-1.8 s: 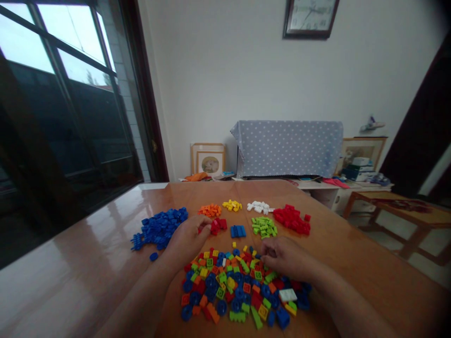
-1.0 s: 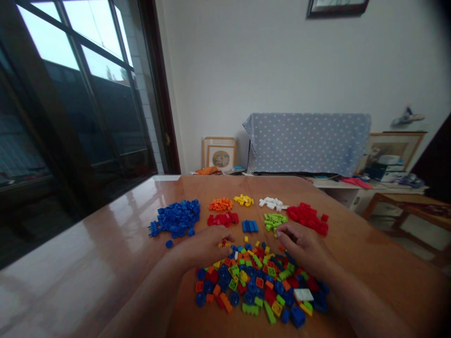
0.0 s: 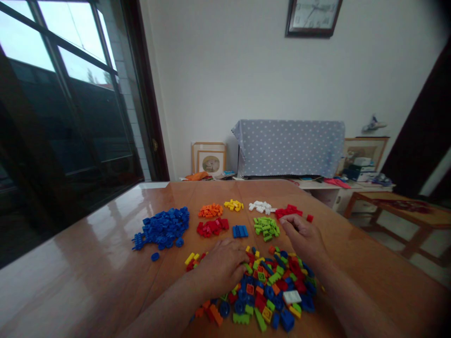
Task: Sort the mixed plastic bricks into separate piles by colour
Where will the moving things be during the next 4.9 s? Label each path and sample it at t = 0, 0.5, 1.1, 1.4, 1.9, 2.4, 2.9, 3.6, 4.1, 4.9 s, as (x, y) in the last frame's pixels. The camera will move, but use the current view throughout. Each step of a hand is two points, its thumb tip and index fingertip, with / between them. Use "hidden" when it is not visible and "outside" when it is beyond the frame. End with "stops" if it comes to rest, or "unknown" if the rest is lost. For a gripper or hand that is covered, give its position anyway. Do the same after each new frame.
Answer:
small lime green brick: (279, 222) (271, 227) hidden hidden hidden hidden hidden hidden hidden hidden
small lime green brick: hidden hidden (255, 255) (281, 231) (279, 239) (271, 237) (271, 237) hidden hidden hidden
left hand: (246, 270)/(250, 267) (239, 269)/(246, 270) (246, 259)/(248, 259) (242, 247)/(244, 244) (236, 240)/(237, 244) (235, 241)/(236, 245) (219, 227)/(221, 230) (177, 208)/(181, 209) (171, 208)/(175, 211) (176, 208)/(180, 210)
right hand: (284, 221)/(282, 228) (274, 228)/(273, 234) (258, 262)/(256, 264) (274, 235)/(274, 239) (287, 236)/(279, 230) (282, 239)/(276, 237) (271, 248)/(274, 249) (254, 241)/(254, 243) (212, 213)/(212, 216) (237, 217)/(236, 220)

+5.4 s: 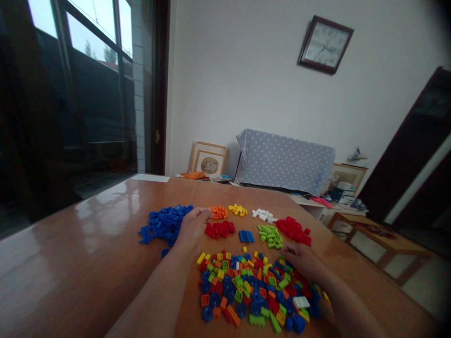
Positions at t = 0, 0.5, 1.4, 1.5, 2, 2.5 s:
small lime green brick: hidden hidden hidden hidden (271, 271) (282, 253)
left hand: (213, 210)/(213, 214) (216, 211)/(215, 214) (217, 212)/(216, 216) (218, 212)/(218, 218) (224, 217)/(222, 223) (226, 218)/(223, 225)
right hand: (285, 253)/(285, 258) (290, 244)/(284, 244) (277, 261)/(278, 265) (276, 263)/(278, 267) (275, 270)/(277, 272) (284, 250)/(286, 255)

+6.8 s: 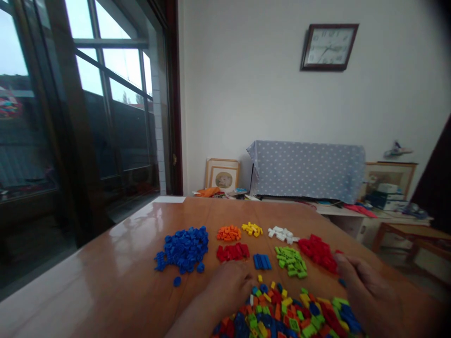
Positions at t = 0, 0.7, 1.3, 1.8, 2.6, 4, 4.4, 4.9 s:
small red brick: (339, 253) (323, 244) hidden hidden hidden hidden hidden hidden
left hand: (253, 282)/(251, 288) (249, 276)/(248, 282) (253, 281)/(247, 285) (254, 279)/(250, 285) (263, 283)/(264, 285) stops
right hand: (341, 262)/(337, 262) (325, 249)/(325, 263) unknown

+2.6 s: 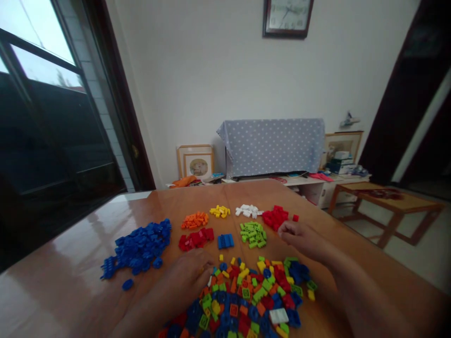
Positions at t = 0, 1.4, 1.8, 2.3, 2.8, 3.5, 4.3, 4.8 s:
right hand: (283, 235)/(284, 241) (270, 243)/(270, 243) (270, 240)/(268, 241) (276, 243)/(273, 243) (290, 260)/(286, 258) (269, 240)/(266, 238) (271, 243)/(267, 245) (268, 259)/(265, 258)

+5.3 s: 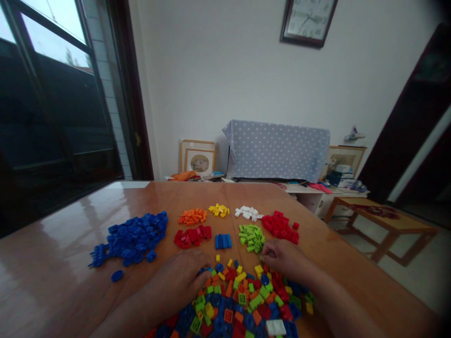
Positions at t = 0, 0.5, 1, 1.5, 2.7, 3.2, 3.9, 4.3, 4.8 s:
small lime green brick: hidden hidden (284, 273) (283, 262) (268, 247) (268, 247) (268, 247) (268, 247) hidden
small lime green brick: hidden hidden hidden hidden hidden hidden hidden (263, 290) (260, 256)
right hand: (267, 257)/(267, 259) (270, 236)/(267, 237) (293, 278)/(286, 270) (287, 260)/(287, 260) (272, 238)/(271, 238) (293, 284)/(285, 273) (278, 269)/(273, 269) (275, 292)/(265, 290) (265, 261)/(264, 261)

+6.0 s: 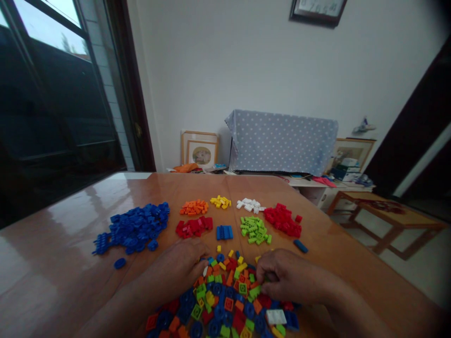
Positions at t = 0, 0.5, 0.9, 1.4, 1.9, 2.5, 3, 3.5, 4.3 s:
small lime green brick: (255, 291) (255, 279) (259, 239) hidden hidden hidden hidden hidden hidden
small lime green brick: hidden hidden hidden (240, 286) (240, 286) (262, 231) (262, 232) hidden hidden
left hand: (208, 262)/(209, 260) (208, 262)/(209, 262) (208, 262)/(208, 262) (208, 265)/(210, 260) (209, 264)/(210, 261) (210, 263)/(214, 258) (199, 258)/(208, 252) (196, 261)/(206, 263) (208, 271)/(220, 255)
right hand: (271, 292)/(265, 290) (268, 279)/(265, 279) (264, 234)/(265, 237) (260, 250)/(259, 252) (252, 293)/(247, 286) (261, 232)/(259, 229) (264, 228)/(262, 230) (266, 229)/(263, 231) (248, 267)/(232, 250)

